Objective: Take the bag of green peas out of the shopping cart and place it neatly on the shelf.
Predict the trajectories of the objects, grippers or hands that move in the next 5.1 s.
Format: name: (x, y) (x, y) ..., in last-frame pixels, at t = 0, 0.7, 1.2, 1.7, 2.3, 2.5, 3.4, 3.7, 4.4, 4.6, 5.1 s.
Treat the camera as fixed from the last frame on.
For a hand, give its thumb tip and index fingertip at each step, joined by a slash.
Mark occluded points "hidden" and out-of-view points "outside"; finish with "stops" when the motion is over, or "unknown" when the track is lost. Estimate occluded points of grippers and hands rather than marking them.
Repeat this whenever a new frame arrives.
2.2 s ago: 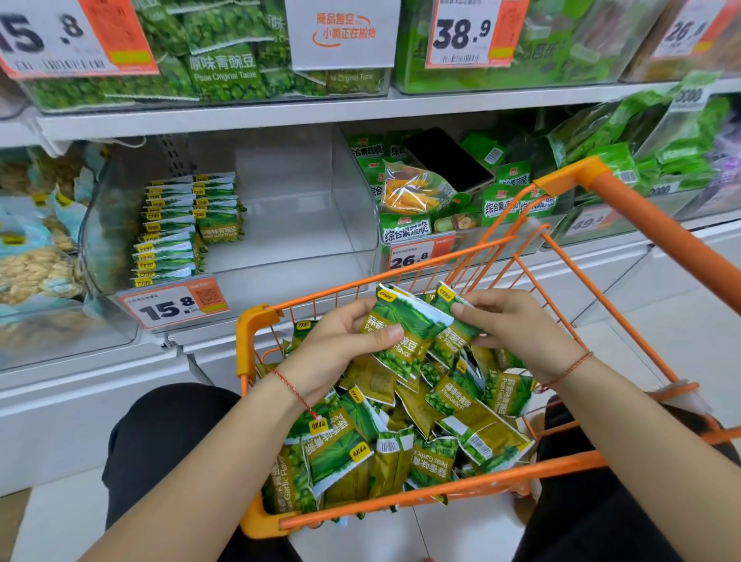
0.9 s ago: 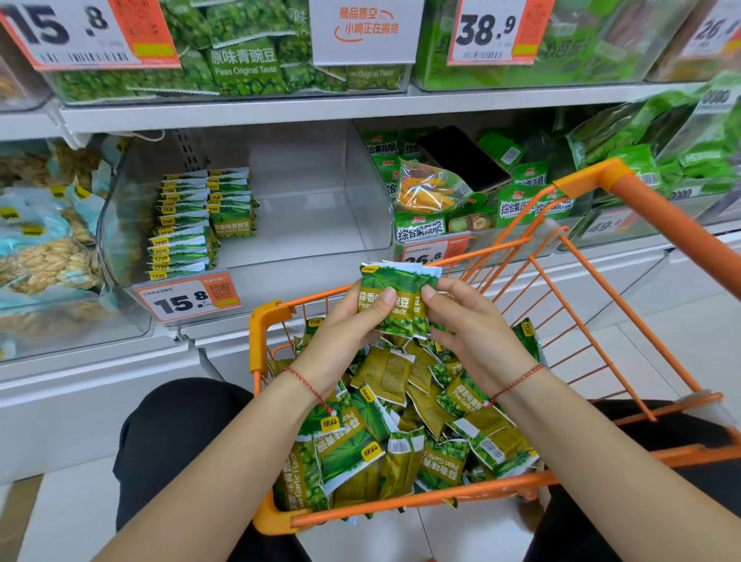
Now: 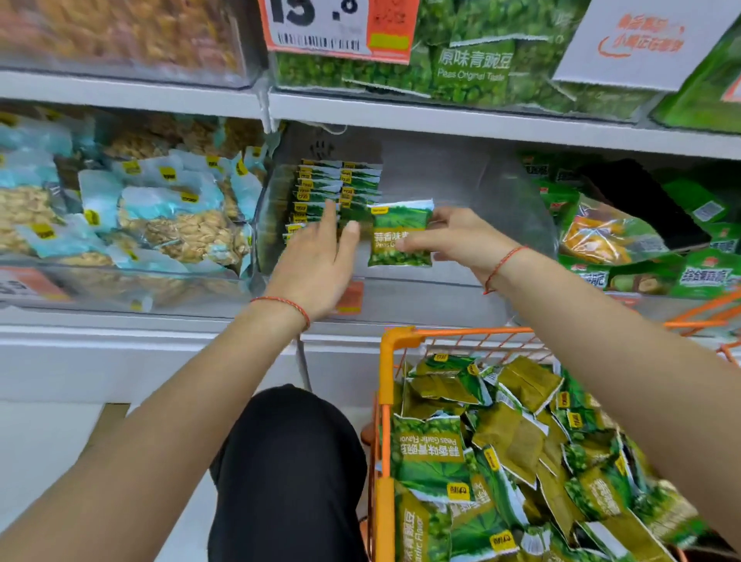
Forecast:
green pea snack packets: (401, 233) (364, 236) (363, 237) stops
green pea snack packets: hidden hidden hidden hidden hidden (523, 448) (539, 373) (548, 371) (534, 363) (536, 363) (535, 352)
left hand: (356, 221)/(330, 195) (360, 243)/(330, 214) (357, 244)/(330, 220) (358, 243)/(330, 221) (488, 337)/(505, 330) (529, 482)/(547, 412) (551, 399)/(541, 369) (540, 380)/(540, 361) (537, 377)/(538, 321) (535, 376)/(542, 324) (531, 367)/(533, 327)
right hand: (391, 241)/(400, 226) (359, 246)/(362, 242) (346, 241)/(357, 245) (364, 244)/(395, 249) (557, 345)/(562, 352) (619, 412)/(646, 411) (617, 385)/(632, 360) (578, 388)/(582, 379) (592, 387)/(634, 438) (590, 390)/(597, 371) (607, 365)/(620, 340)

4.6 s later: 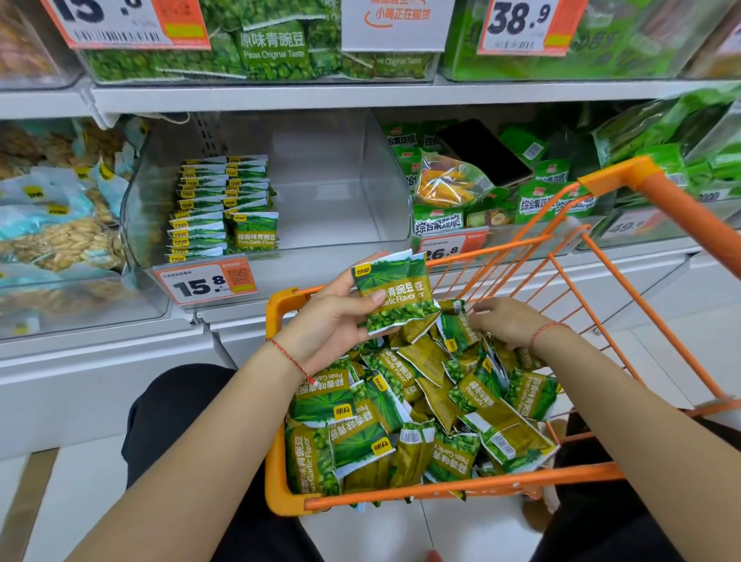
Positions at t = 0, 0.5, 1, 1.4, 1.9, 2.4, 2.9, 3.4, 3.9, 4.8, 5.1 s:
green pea snack packets: (394, 292) (388, 282) (390, 280) (388, 284) (304, 245) (265, 207) (252, 236) (247, 235) (247, 239) (252, 247) (252, 247)
left hand: (389, 301)/(397, 261) (382, 294)/(387, 263) (377, 292)/(388, 268) (381, 291)/(393, 270) (311, 241)/(269, 209) (215, 192)/(186, 171) (226, 228)/(196, 201) (223, 227)/(196, 205) (224, 229)/(201, 214) (236, 232)/(222, 206) (384, 349)/(391, 327)
right hand: (464, 313)/(474, 299) (459, 285)/(474, 265) (424, 284)/(424, 264) (394, 276)/(400, 266) (301, 237)/(325, 206) (259, 214)/(261, 200) (234, 264)/(262, 251) (240, 253)/(250, 250) (245, 256)/(262, 256) (320, 204)/(315, 215) (441, 304)/(442, 298)

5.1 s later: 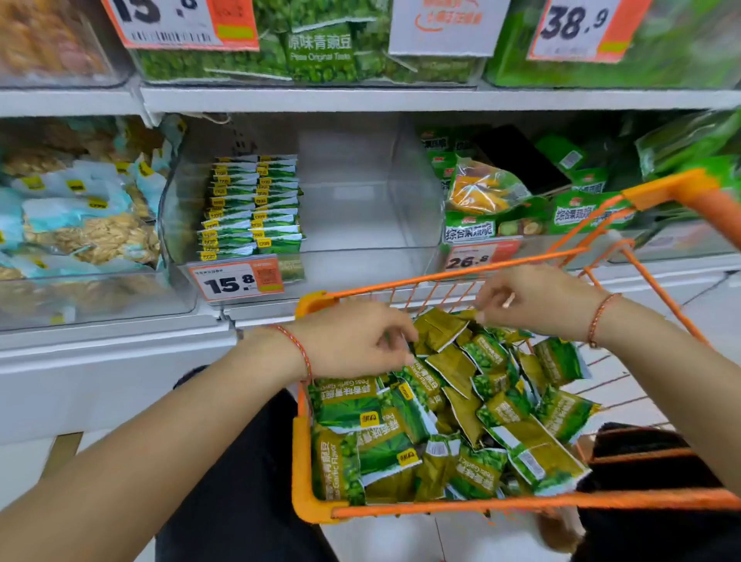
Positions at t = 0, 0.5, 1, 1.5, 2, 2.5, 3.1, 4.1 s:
green pea snack packets: (405, 411) (415, 404) (449, 300) (462, 316) (447, 326) (442, 309) (447, 308) (296, 210)
left hand: (414, 358)/(420, 336) (412, 437)/(415, 368) (452, 273)/(458, 285) (382, 329)/(412, 328) (384, 377)/(379, 353) (437, 286)/(434, 289) (432, 270)/(432, 259) (161, 158)/(174, 158)
right hand: (473, 314)/(473, 309) (436, 371)/(436, 370) (451, 311)/(447, 289) (456, 308)/(457, 305) (451, 317)/(466, 312) (458, 316)/(465, 314) (458, 316)/(464, 312) (294, 215)/(298, 212)

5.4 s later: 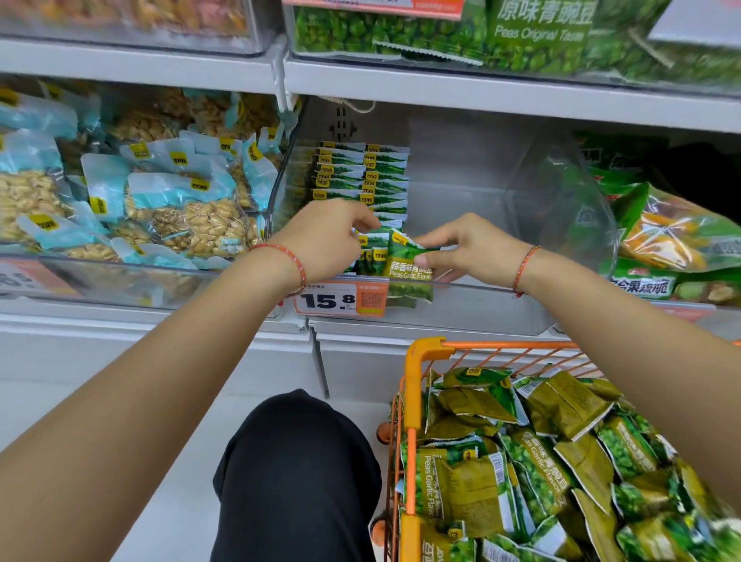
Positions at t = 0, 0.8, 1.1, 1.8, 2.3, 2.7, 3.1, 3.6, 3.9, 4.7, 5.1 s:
green pea snack packets: (410, 265) (470, 256) (473, 260) (450, 291) (450, 291) (450, 291) (450, 291) (449, 287) (449, 256) (427, 166) (422, 168)
left hand: (352, 232)/(378, 221) (362, 267)/(367, 253) (393, 218)/(382, 223) (368, 207)/(366, 178) (355, 200)/(343, 185) (347, 202)/(341, 187) (348, 203)/(339, 190) (349, 205)/(340, 192) (353, 214)/(346, 197) (378, 207)/(361, 182) (380, 208)/(364, 180)
right hand: (416, 261)/(403, 247) (470, 253)/(464, 245) (476, 259)/(479, 257) (437, 178)/(417, 225) (411, 178)/(390, 224) (418, 168)/(394, 204) (398, 202)/(404, 250) (446, 293)/(487, 289) (440, 281)/(459, 266) (423, 172)/(434, 183) (425, 170)/(433, 181)

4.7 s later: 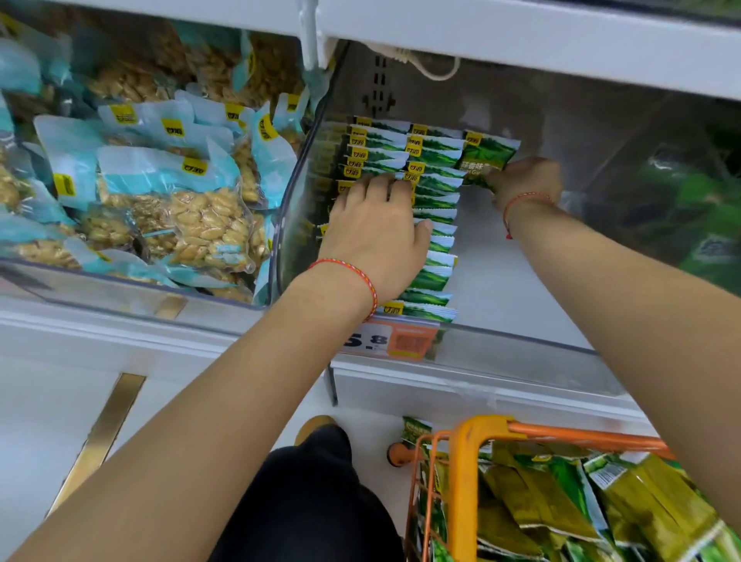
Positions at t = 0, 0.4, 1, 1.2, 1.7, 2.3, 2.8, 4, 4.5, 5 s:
left hand: (425, 212)/(404, 175) (428, 214)/(408, 173) (548, 227)/(561, 214) (657, 551)/(672, 535) outside outside outside outside outside outside
right hand: (479, 163)/(491, 180) (481, 161)/(489, 175) (576, 253)/(575, 274) outside outside outside outside outside outside outside

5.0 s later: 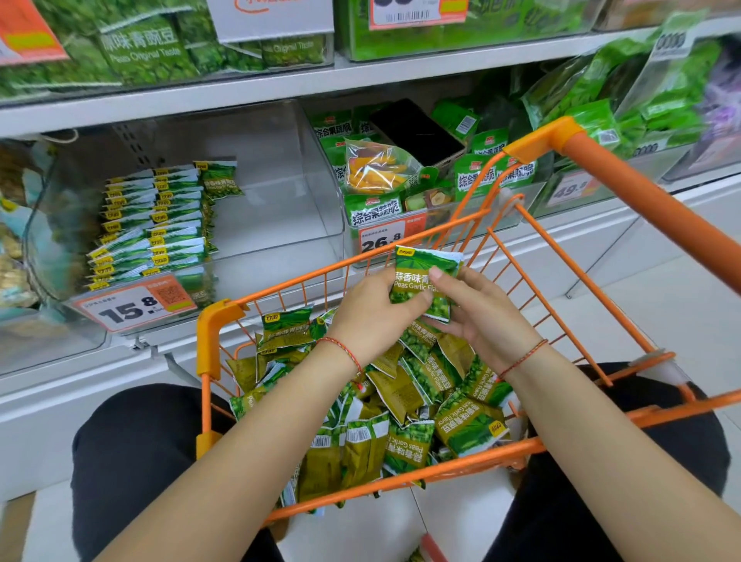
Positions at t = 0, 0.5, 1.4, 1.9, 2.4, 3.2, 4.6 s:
green pea snack packets: (424, 282) (406, 289) (228, 201) (228, 189) (223, 190) (223, 195) (197, 207)
left hand: (431, 287)/(430, 281) (403, 261)/(387, 254) (157, 217)/(135, 212) (158, 219)/(138, 207) (155, 218)/(134, 208) (153, 216)/(134, 207) (244, 442)/(252, 423)
right hand: (426, 274)/(422, 271) (407, 283)/(396, 278) (225, 212)/(240, 200) (228, 204)/(237, 181) (230, 199)/(228, 183) (225, 209)/(244, 207) (374, 422)/(341, 388)

